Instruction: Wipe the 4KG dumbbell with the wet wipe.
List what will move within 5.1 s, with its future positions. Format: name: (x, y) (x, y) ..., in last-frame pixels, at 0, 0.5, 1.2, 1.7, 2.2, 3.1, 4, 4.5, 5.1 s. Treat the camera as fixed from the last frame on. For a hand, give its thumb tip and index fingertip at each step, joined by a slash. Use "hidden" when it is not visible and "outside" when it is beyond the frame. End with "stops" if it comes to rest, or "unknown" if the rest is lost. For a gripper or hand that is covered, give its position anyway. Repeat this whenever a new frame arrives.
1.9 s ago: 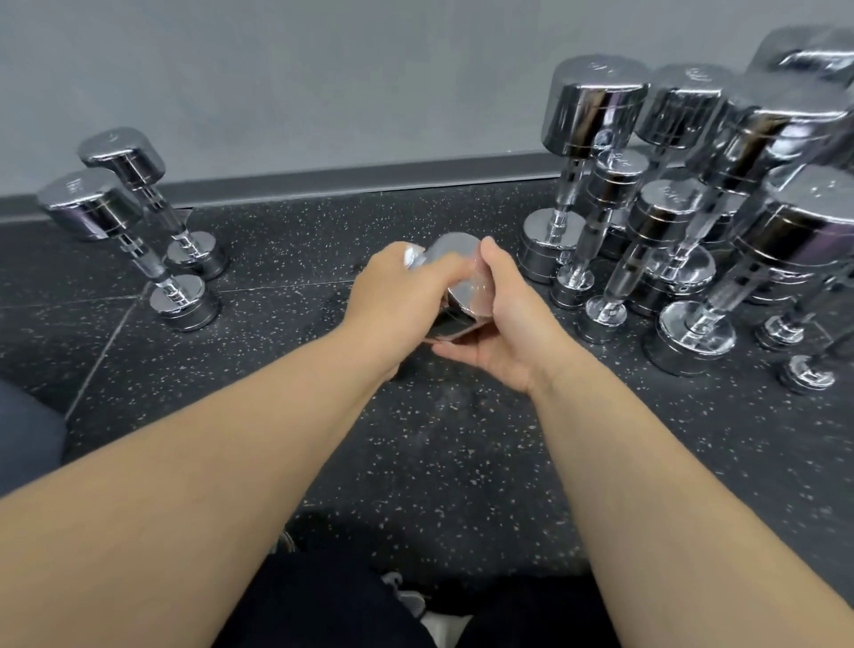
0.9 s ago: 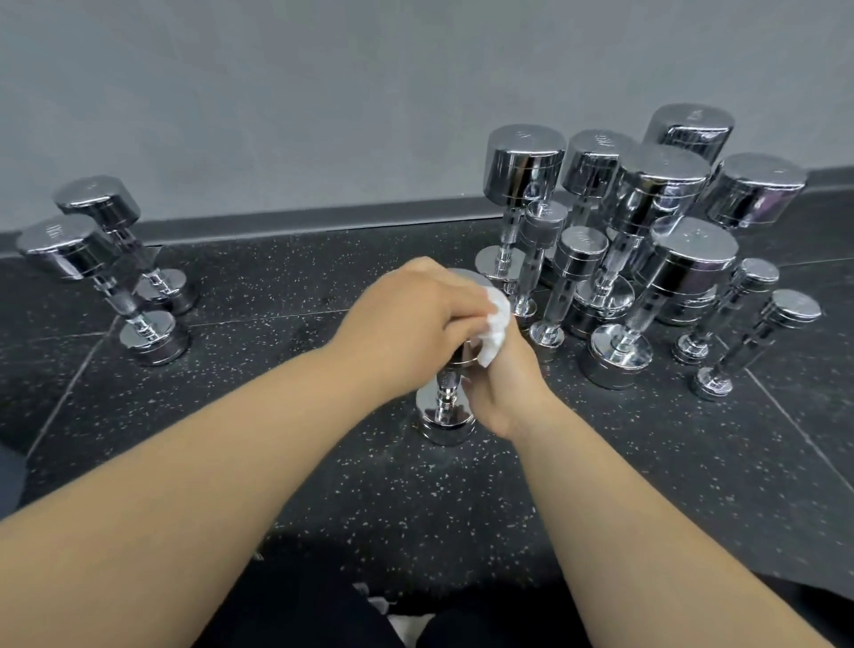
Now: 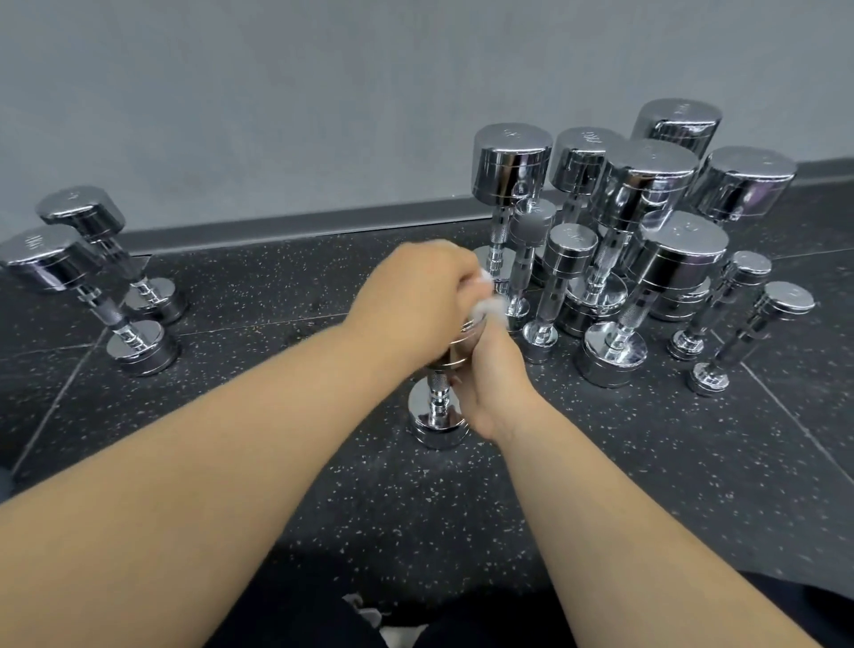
chrome 4KG dumbbell: (443, 367) (444, 360) (440, 356) (434, 365) (434, 356) (431, 354) (429, 350) (426, 350) (430, 361)
white wet wipe: (487, 303) (449, 283) (407, 325) (483, 297) (487, 333) (444, 274) (438, 269) (435, 265) (399, 311)
left hand: (483, 269)/(466, 284) (436, 272)/(452, 278) (389, 327)/(408, 299) (408, 303)/(413, 268) (420, 291)/(414, 263) (397, 286)/(420, 281) (399, 278)/(410, 299) (400, 273)/(434, 289) (395, 334)/(429, 326)
right hand: (463, 303)/(436, 315) (466, 304)/(438, 316) (499, 295)/(485, 293) (497, 301)/(495, 275) (488, 331)/(460, 325) (484, 227)/(433, 261) (484, 239)/(451, 258) (466, 278)/(442, 271) (481, 277)/(437, 293)

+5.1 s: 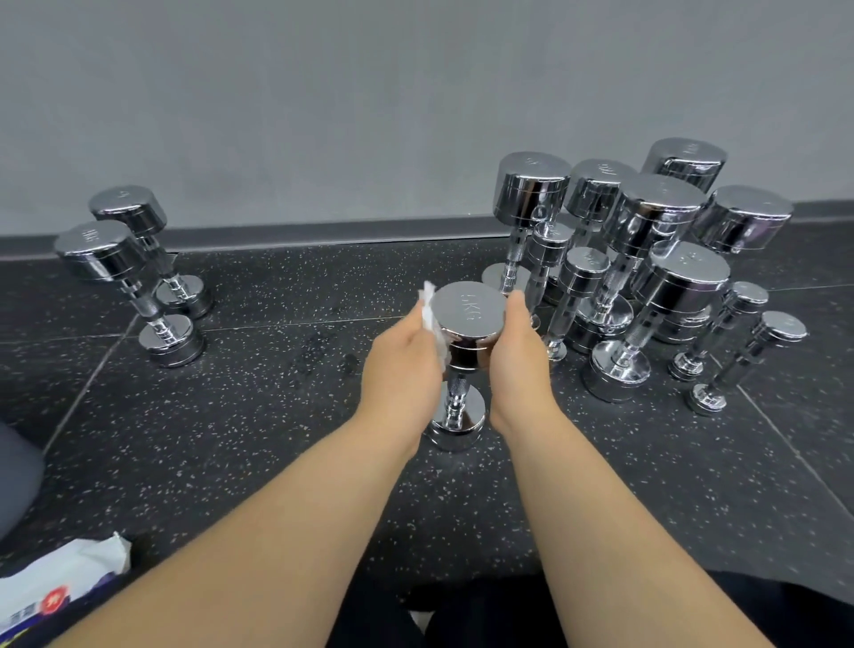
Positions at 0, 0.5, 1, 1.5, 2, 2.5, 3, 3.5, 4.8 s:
white wet wipe: (431, 318) (423, 305) (462, 370) (460, 368) (464, 354) (458, 389) (499, 361) (454, 384) (449, 364)
left hand: (426, 338)/(456, 333) (417, 338)/(439, 299) (454, 368)/(458, 355) (445, 381)/(443, 357) (439, 345)/(437, 325) (440, 382)/(431, 357) (428, 338)/(439, 309) (430, 326)/(443, 310) (428, 333)/(441, 323)
right hand: (507, 291)/(465, 304) (503, 319)/(483, 316) (452, 374)/(445, 362) (484, 394)/(486, 373) (492, 338)/(506, 327) (446, 394)/(440, 378) (497, 368)/(490, 341) (449, 389)/(444, 359) (444, 369)/(450, 368)

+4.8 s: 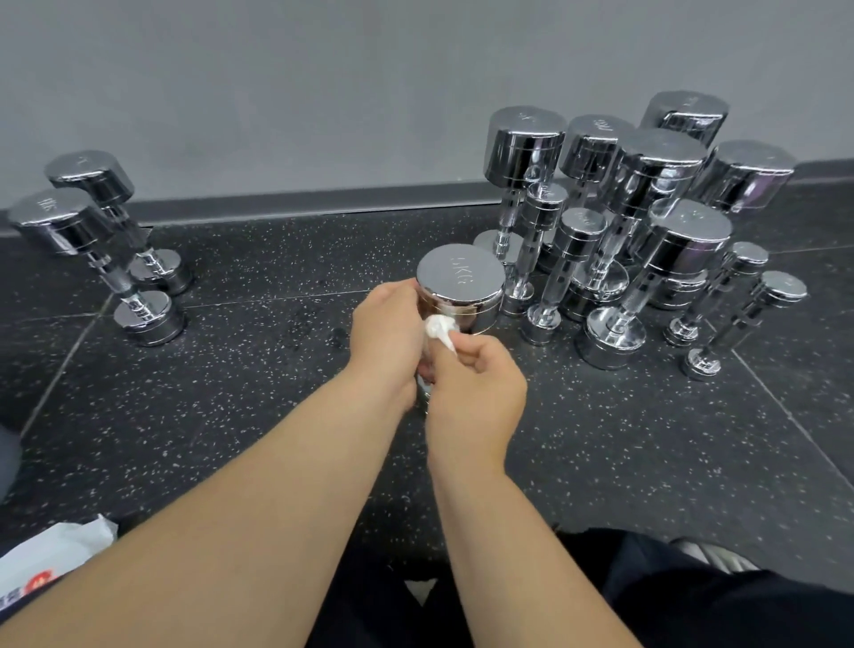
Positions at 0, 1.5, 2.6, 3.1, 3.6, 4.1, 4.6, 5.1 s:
chrome 4KG dumbbell: (454, 321) (450, 333) (457, 321) (467, 336) (458, 322) (457, 320) (461, 308) (477, 332)
white wet wipe: (440, 331) (420, 325) (442, 240) (474, 272) (506, 304) (508, 271) (518, 283) (504, 290)
left hand: (417, 300)/(430, 289) (428, 339)/(437, 320) (429, 260)/(439, 264) (458, 261)/(454, 275) (434, 242)/(445, 261) (437, 254)/(445, 268) (447, 292)/(436, 283) (473, 326)/(484, 304)
right hand: (434, 337)/(441, 335) (463, 350)/(462, 340) (443, 266)/(446, 272) (469, 291)/(463, 301) (492, 316)/(481, 310) (481, 277)/(486, 261) (497, 302)/(496, 290) (481, 322)/(489, 303)

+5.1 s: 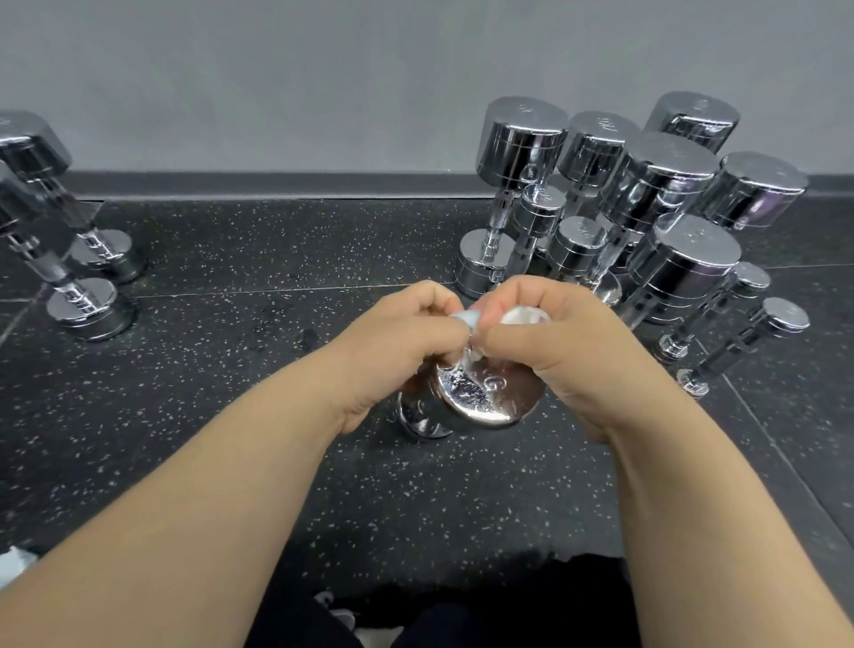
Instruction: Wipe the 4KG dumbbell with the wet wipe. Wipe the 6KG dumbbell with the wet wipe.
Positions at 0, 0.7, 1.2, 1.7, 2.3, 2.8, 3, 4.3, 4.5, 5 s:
chrome 4KG dumbbell: (460, 387) (452, 373) (439, 350) (426, 361) (433, 351) (440, 294) (429, 210) (413, 200) stops
chrome 6KG dumbbell: (41, 258) (41, 258) (41, 258) (41, 258) (41, 258) (41, 258) (41, 258) (41, 258) (7, 246) (36, 252)
white wet wipe: (494, 319) (481, 315) (435, 264) (382, 327) (485, 351) (483, 305) (420, 288) (65, 191) (37, 211) (83, 253)
left hand: (455, 359)/(469, 332) (439, 332)/(453, 314) (392, 260)/(450, 278) (377, 263)/(434, 283) (430, 267)/(447, 319) (439, 233)/(460, 269) (422, 143)/(439, 179) outside outside (28, 194)/(40, 213)
right hand: (465, 353)/(476, 337) (481, 307)/(453, 284) (458, 254)/(423, 232) (408, 310)/(366, 274) (466, 281)/(439, 328) (452, 249)/(431, 274) (434, 150)/(422, 184) (65, 185)/(56, 185) (23, 177)/(13, 195) (22, 180)/(26, 224)

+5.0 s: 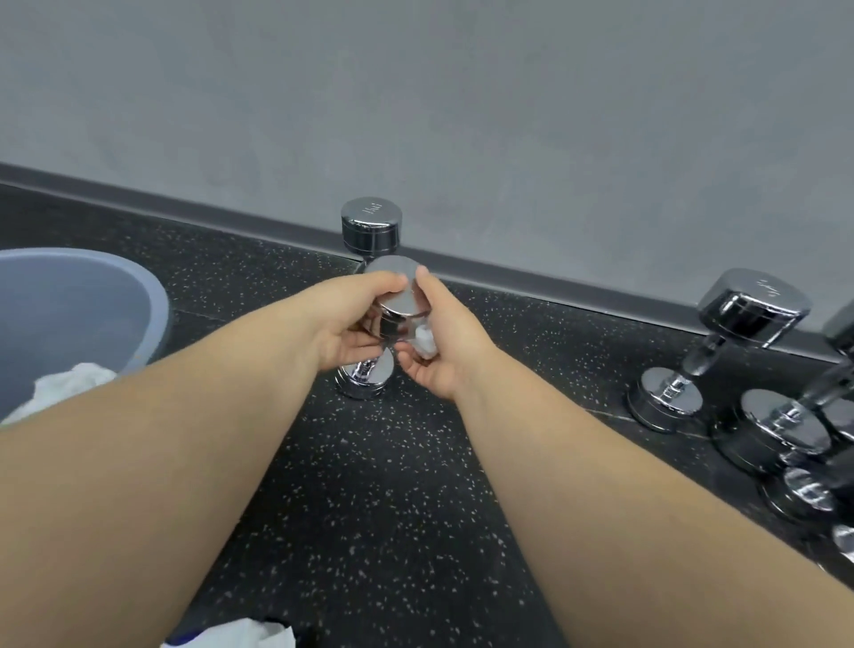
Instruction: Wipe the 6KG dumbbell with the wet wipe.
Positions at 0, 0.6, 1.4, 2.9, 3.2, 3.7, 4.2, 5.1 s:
chrome 6KG dumbbell: (384, 327) (676, 521) outside outside outside outside outside outside
white wet wipe: (424, 339) (786, 558) outside outside outside outside outside outside
left hand: (411, 282)/(406, 297) (745, 447)/(704, 476) outside outside outside outside outside outside
right hand: (411, 269)/(391, 304) (741, 438)/(720, 477) outside outside/(851, 546) outside/(806, 544) outside outside outside

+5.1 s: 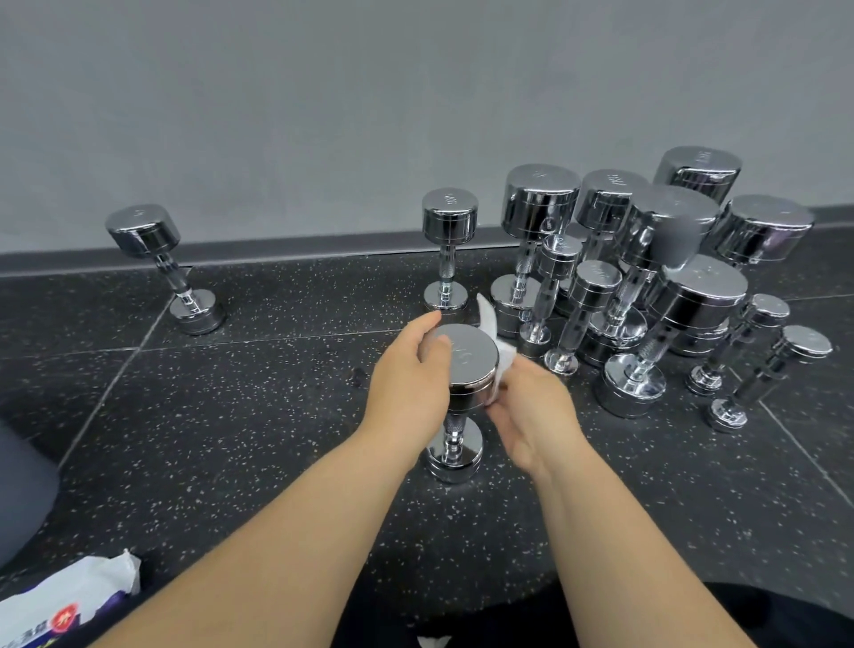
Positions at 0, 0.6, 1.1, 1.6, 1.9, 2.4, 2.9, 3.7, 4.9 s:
white wet wipe: (496, 347) (509, 343) (472, 341) (454, 306) (418, 322) hidden hidden (447, 325) (444, 348)
left hand: (438, 332)/(441, 303) (430, 327)/(435, 306) (430, 330)/(440, 310) (407, 309)/(423, 304) (380, 315)/(402, 321) (434, 312)/(451, 329) (436, 323)/(443, 346) (439, 315)/(456, 322) (416, 377)/(450, 327)
right hand: (486, 388)/(465, 362) (504, 367)/(474, 396) (503, 351)/(478, 337) (478, 276)/(437, 328) (415, 283)/(419, 331) (506, 309)/(464, 338) (485, 328)/(461, 335) (486, 324)/(464, 339) (495, 353)/(462, 355)

